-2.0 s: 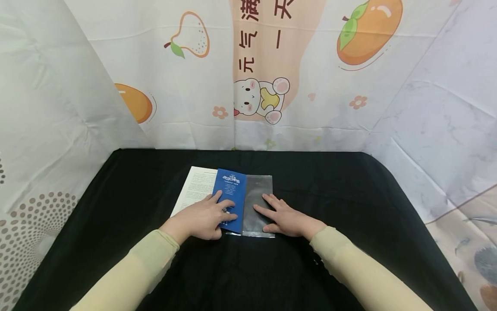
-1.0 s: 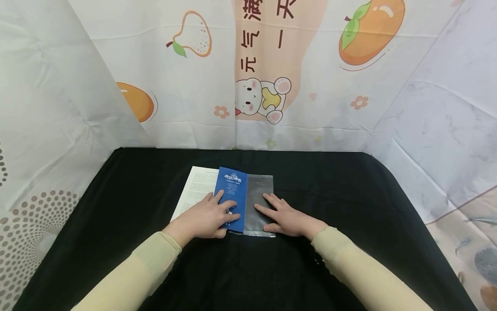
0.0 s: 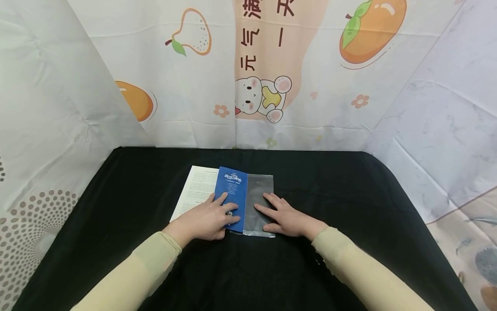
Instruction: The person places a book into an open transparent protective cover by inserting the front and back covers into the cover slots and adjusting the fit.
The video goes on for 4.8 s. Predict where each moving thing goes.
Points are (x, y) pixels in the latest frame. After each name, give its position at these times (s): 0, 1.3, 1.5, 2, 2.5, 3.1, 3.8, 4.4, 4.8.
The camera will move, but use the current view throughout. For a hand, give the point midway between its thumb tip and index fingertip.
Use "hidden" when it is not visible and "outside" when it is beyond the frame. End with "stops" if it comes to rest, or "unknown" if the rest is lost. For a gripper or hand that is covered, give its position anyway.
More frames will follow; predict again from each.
left hand: (238, 226) (239, 226) (239, 226) (241, 226) (243, 216) (231, 189) stops

